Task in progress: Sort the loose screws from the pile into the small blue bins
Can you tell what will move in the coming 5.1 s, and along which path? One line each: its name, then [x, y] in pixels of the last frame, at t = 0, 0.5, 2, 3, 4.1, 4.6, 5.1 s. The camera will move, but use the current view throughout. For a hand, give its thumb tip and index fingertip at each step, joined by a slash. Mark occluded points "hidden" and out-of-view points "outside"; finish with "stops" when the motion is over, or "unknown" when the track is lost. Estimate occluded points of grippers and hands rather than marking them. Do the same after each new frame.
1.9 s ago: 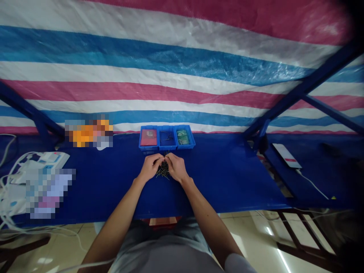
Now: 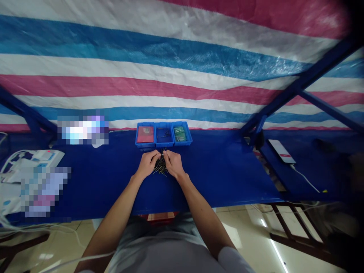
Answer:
right hand: [164, 153]/[164, 160] [164, 155]/[161, 154] [162, 155]/[158, 151] [163, 153]/[165, 161] [164, 152]/[166, 160] [163, 153]/[163, 155] [164, 154]/[162, 157]

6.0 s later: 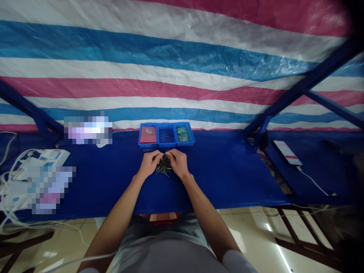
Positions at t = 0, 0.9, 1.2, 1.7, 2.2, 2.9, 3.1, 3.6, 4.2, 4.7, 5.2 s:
thin dark metal screw: [165, 154] [170, 136] stops
left hand: [162, 154]/[161, 161] [153, 147]/[155, 153] [156, 148]/[157, 151] [157, 149]/[157, 152] [157, 149]/[156, 150] [165, 156]/[166, 157] [166, 156]/[166, 157] [164, 155]/[165, 160] [165, 156]/[166, 160] [163, 155]/[164, 159] [164, 155]/[165, 157]
right hand: [168, 153]/[166, 157] [172, 133]/[170, 133] [176, 153]/[174, 153] [176, 154]/[174, 155] [176, 154]/[175, 155] [172, 154]/[169, 155] [169, 155]/[166, 155] [168, 157]/[163, 157] [167, 155]/[170, 163] [168, 155]/[165, 156] [168, 155]/[167, 158]

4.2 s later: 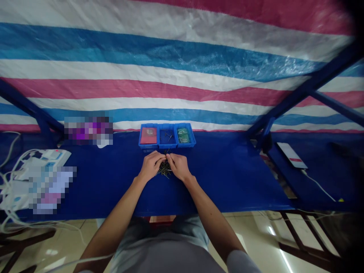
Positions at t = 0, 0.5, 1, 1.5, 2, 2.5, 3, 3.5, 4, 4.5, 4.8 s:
right hand: [167, 156]/[170, 164] [168, 157]/[165, 157] [168, 156]/[167, 160] [169, 155]/[166, 156] [169, 155]/[167, 156] [170, 155]/[168, 156] [170, 154]/[169, 158] [171, 154]/[171, 160] [170, 155]/[168, 156] [171, 154]/[172, 160] [171, 154]/[171, 157]

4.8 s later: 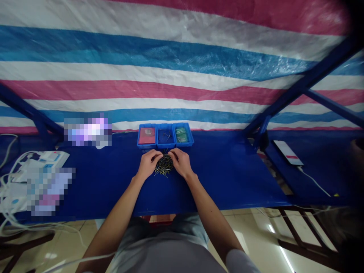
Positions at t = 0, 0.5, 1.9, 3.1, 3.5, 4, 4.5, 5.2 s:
right hand: [170, 153]/[169, 156] [168, 155]/[167, 157] [167, 157]/[161, 158] [166, 157]/[164, 157] [166, 155]/[168, 162] [166, 156]/[164, 157] [166, 156]/[166, 158] [166, 156]/[164, 154]

